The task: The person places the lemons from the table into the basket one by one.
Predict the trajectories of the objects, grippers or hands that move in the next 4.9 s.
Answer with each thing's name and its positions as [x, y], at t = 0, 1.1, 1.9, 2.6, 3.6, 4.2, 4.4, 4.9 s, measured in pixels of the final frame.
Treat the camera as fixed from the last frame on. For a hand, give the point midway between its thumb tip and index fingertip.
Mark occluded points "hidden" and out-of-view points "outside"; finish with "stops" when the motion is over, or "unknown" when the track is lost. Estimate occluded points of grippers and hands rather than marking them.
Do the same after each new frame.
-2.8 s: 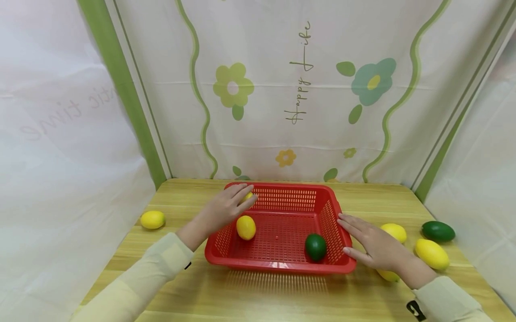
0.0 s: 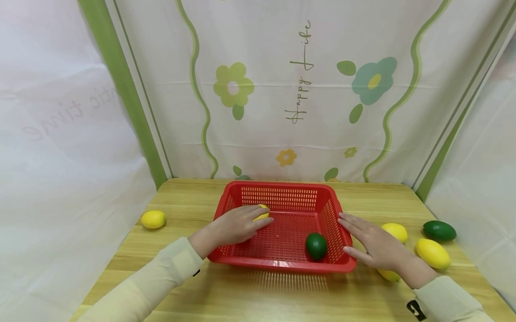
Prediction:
left hand: [266, 226] [222, 204] [180, 199] [164, 210] [161, 220] stops

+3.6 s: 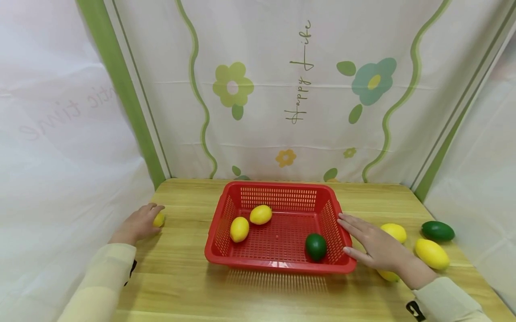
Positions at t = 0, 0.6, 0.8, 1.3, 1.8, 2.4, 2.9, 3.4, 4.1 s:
yellow lemon: [156, 218] [155, 218] [155, 218] [156, 218] [156, 217] [156, 212] [158, 203] [163, 200] [171, 197]
left hand: [159, 220] [159, 221] [159, 222] [159, 222] [159, 221] [158, 215] [158, 205] [163, 202] [172, 198]

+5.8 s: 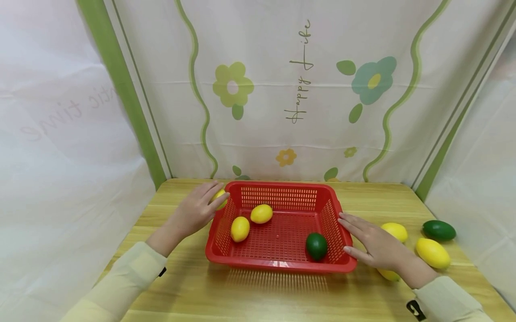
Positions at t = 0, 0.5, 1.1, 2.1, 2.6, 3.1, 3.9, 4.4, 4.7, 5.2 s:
yellow lemon: [218, 199] [230, 204] [242, 211] [253, 225] [256, 230] [258, 231] [274, 247] stops
left hand: [221, 202] [232, 205] [245, 212] [258, 227] [261, 231] [261, 233] [260, 232] [256, 231] [253, 232] [244, 231]

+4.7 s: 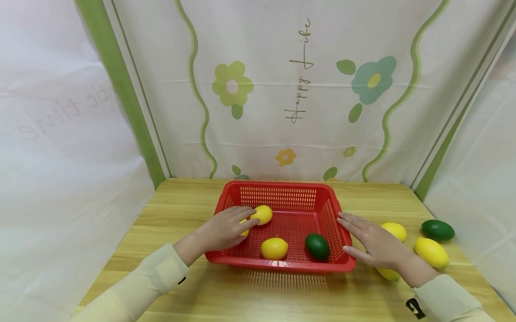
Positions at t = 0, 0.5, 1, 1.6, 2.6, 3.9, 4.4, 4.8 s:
left hand: [253, 232] [244, 230] [228, 233] [217, 239] stops
right hand: [342, 236] [343, 235] [349, 231] [360, 229] [384, 225] [432, 227] [437, 237] [433, 244]

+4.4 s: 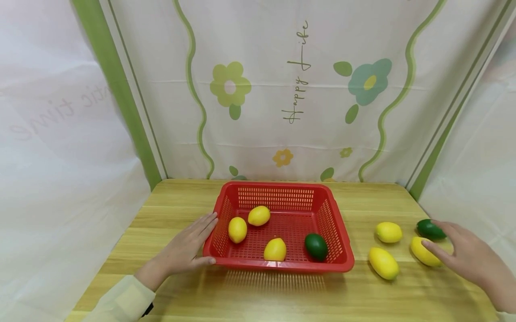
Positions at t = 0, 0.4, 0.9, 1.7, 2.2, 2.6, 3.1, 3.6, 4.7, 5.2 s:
large yellow lemon: [426, 251] [426, 251] [426, 251] [425, 250] [424, 249] [423, 249] [423, 249] [421, 248] [417, 226] [416, 219]
right hand: [432, 236] [429, 243] [423, 246] [421, 248] [421, 251] [421, 251] [421, 252] [420, 252] [418, 227] [418, 221]

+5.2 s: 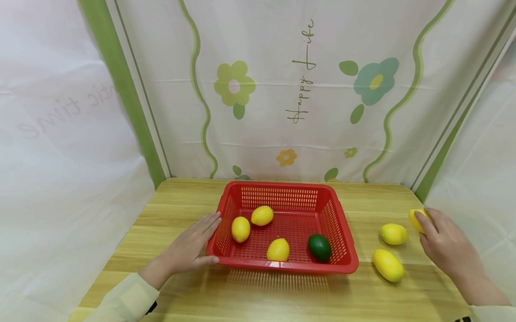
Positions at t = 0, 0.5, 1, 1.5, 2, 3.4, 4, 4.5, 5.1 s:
large yellow lemon: [422, 222] [420, 215] [408, 209] [394, 205] [379, 204] [336, 208] [322, 210] [312, 212] [300, 215]
right hand: [424, 223] [423, 218] [411, 213] [397, 210] [380, 208] [337, 211] [323, 213] [311, 215] [296, 217]

